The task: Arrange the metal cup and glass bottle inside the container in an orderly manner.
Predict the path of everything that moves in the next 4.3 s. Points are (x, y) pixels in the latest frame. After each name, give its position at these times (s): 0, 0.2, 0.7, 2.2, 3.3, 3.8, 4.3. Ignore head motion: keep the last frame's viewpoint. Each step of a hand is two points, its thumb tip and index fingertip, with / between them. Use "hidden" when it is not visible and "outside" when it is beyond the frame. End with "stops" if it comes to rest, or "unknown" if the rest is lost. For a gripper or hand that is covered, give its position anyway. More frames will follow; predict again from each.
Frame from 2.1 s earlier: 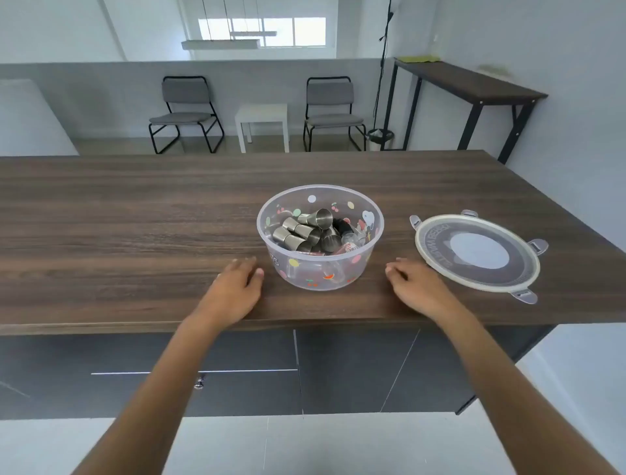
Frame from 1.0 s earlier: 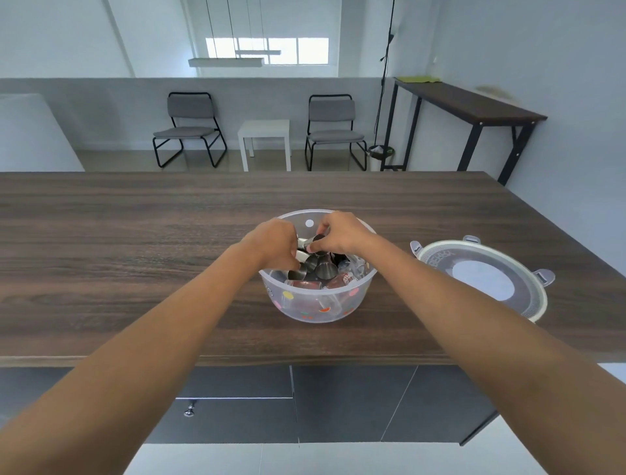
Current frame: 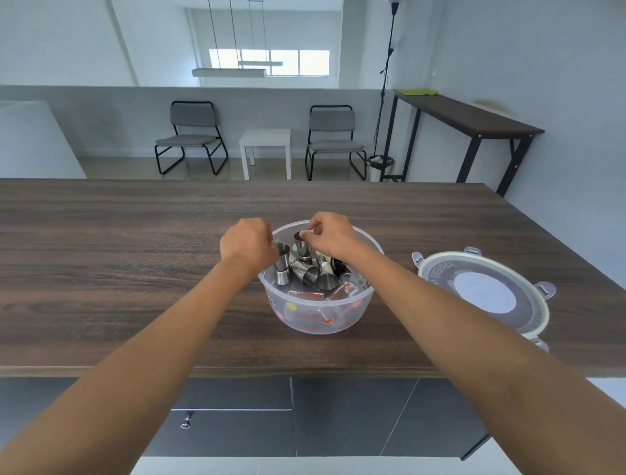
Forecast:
steel jigger cup: (282, 265) (291, 245) stops
steel jigger cup: (304, 271) (304, 271) (310, 269) (277, 266) stops
steel jigger cup: (326, 275) (326, 275) (325, 276) (323, 243) stops
glass dropper bottle with black cap: (346, 275) (346, 275) (346, 275) (346, 275) hidden hidden (325, 270)
left hand: (273, 242)/(268, 242) (287, 247)/(287, 244) (306, 274)/(299, 270) (278, 239)/(272, 241) unknown
right hand: (303, 234)/(308, 232) (325, 244)/(321, 241) (333, 278)/(324, 264) (335, 238)/(336, 245) unknown

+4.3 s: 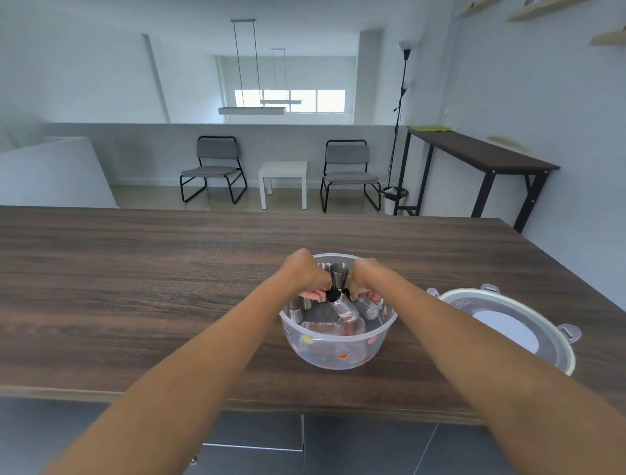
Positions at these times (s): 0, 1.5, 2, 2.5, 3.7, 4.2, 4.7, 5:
glass dropper bottle with black cap: (341, 305) (355, 286) (357, 281) stops
glass dropper bottle with black cap: (365, 306) (379, 300) (375, 296) (376, 289) stops
shot glass with red markings: (322, 328) (322, 328) (322, 328) (322, 326) (323, 305) stops
shot glass with red markings: (353, 327) (353, 327) (353, 327) (353, 327) (367, 313) (361, 315) (349, 303) (344, 300)
left hand: (323, 286)/(325, 290) (352, 264)/(357, 264) (351, 274)/(356, 262) (317, 344)/(318, 325) (330, 312)/(315, 286) (303, 268)/(295, 258) (279, 269)/(281, 273) (280, 269)/(282, 273)
right hand: (349, 293)/(359, 298) (382, 281)/(378, 277) (380, 275)/(377, 273) (373, 274)/(370, 264) (360, 319)/(374, 294) (358, 318)/(369, 295) (352, 302)/(356, 281) (344, 297)/(351, 277)

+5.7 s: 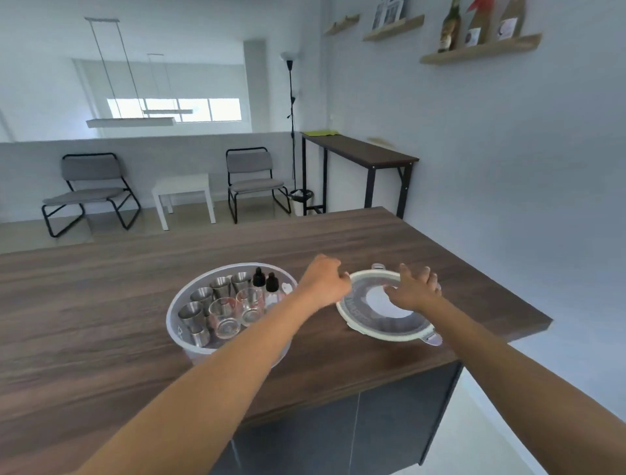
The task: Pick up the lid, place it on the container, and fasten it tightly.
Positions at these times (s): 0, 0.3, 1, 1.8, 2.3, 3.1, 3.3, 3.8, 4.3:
round plastic lid with clips: (388, 304) (386, 303) (373, 239) (247, 261) (233, 297) (238, 301) stops
left hand: (344, 277)/(337, 275) (360, 294)/(350, 291) (301, 218)/(320, 243) (179, 269)/(172, 266) (163, 307)/(166, 299) (206, 291)/(207, 273) (214, 299)/(218, 280) stops
right hand: (388, 287)/(406, 266) (413, 303)/(426, 292) (423, 251)/(423, 238) (314, 247)/(306, 244) (294, 279)/(282, 276) (244, 331)/(245, 306) (233, 347)/(235, 314) (233, 353)/(239, 320) (277, 308)/(303, 288)

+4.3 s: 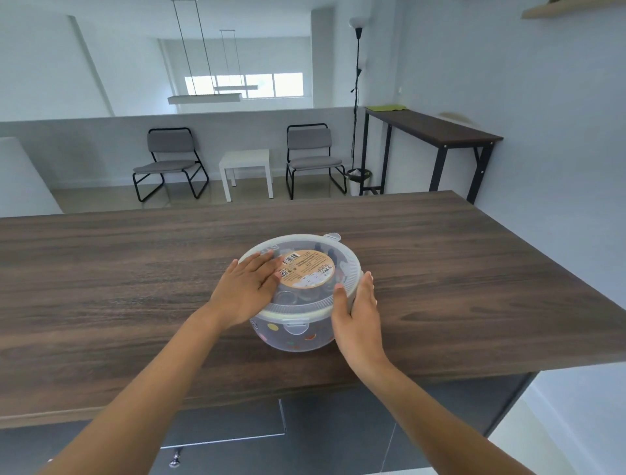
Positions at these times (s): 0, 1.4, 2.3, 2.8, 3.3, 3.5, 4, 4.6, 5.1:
left hand: (275, 271)/(282, 253) (275, 270)/(280, 250) (270, 223)/(267, 247) (252, 224)/(267, 240) (245, 280)/(236, 267) (243, 281)/(238, 268) (241, 282)/(248, 275) (243, 244)/(231, 264) (250, 242)/(247, 266)
right hand: (337, 286)/(364, 269) (329, 243)/(323, 235) (321, 289)/(301, 270) (321, 286)/(301, 268) (313, 286)/(295, 267) (313, 286)/(295, 268) (312, 285)/(294, 267) (334, 251)/(346, 258) (340, 259)/(336, 266)

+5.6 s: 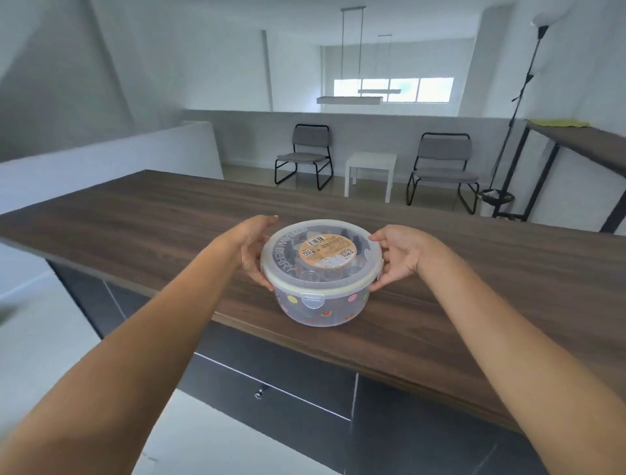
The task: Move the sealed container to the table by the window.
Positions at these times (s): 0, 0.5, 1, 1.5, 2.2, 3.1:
clear plastic container with colorful prints: (322, 281) (4, 369) hidden hidden hidden hidden
round plastic lid with clips: (322, 254) outside hidden hidden hidden hidden
left hand: (281, 222)/(282, 250) outside unknown
right hand: (370, 246)/(362, 251) (57, 297)/(46, 313) unknown

